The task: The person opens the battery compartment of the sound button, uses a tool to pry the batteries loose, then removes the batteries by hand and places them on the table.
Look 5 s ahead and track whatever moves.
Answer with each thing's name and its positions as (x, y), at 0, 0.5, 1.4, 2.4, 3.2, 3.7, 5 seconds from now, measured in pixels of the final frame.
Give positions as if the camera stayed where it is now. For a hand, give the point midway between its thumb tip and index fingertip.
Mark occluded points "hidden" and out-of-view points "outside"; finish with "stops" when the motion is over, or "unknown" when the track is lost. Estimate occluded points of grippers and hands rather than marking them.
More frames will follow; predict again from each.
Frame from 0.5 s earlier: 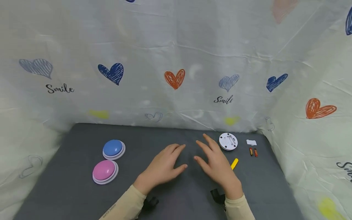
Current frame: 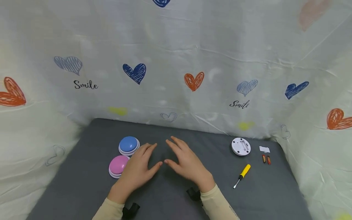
pink sound button with white base: (118, 166) (118, 166) (120, 166) (121, 167) (135, 167) (147, 166) (179, 167)
left hand: (150, 152) (124, 157) (113, 164) (112, 166) (127, 165) (139, 164) (170, 166)
right hand: (156, 149) (129, 157) (116, 164) (116, 163) (130, 163) (142, 162) (173, 164)

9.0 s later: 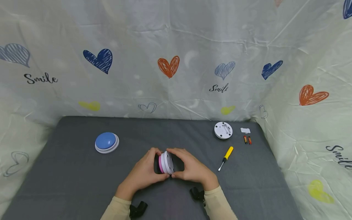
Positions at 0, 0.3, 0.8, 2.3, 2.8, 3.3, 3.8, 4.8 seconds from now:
white battery cover: hidden hidden (169, 156) (162, 164) (162, 168) (167, 173) (168, 173) hidden
right hand: (159, 160) (159, 160) (157, 160) (170, 152) (163, 155) (160, 158) (158, 159) (155, 166)

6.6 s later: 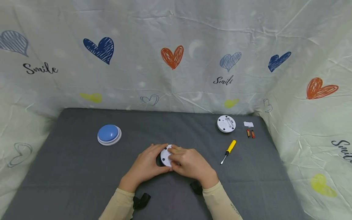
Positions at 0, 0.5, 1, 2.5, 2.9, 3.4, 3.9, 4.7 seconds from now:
right hand: (160, 159) (160, 160) (161, 160) (159, 161) (161, 159) (157, 161) (158, 160) (184, 142)

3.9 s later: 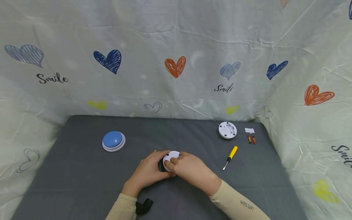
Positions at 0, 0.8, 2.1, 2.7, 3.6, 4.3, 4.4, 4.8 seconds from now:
white battery cover: hidden (197, 149) (253, 146) stops
right hand: (161, 165) (186, 147) (242, 145) (242, 147) (238, 135) (200, 142) (209, 142) (223, 148)

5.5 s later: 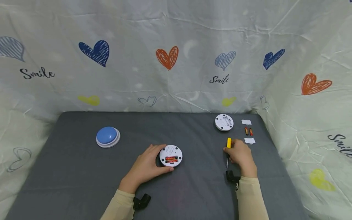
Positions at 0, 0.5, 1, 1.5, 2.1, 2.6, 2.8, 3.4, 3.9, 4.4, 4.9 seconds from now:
yellow-handled screwdriver: (228, 152) (221, 140) (193, 142) (184, 146) (180, 150) (185, 148) (186, 146) (187, 145) (188, 144) stops
right hand: (215, 146) (209, 135) (185, 139) (176, 145) (171, 151) (177, 147) (178, 145) (181, 142) (182, 141) stops

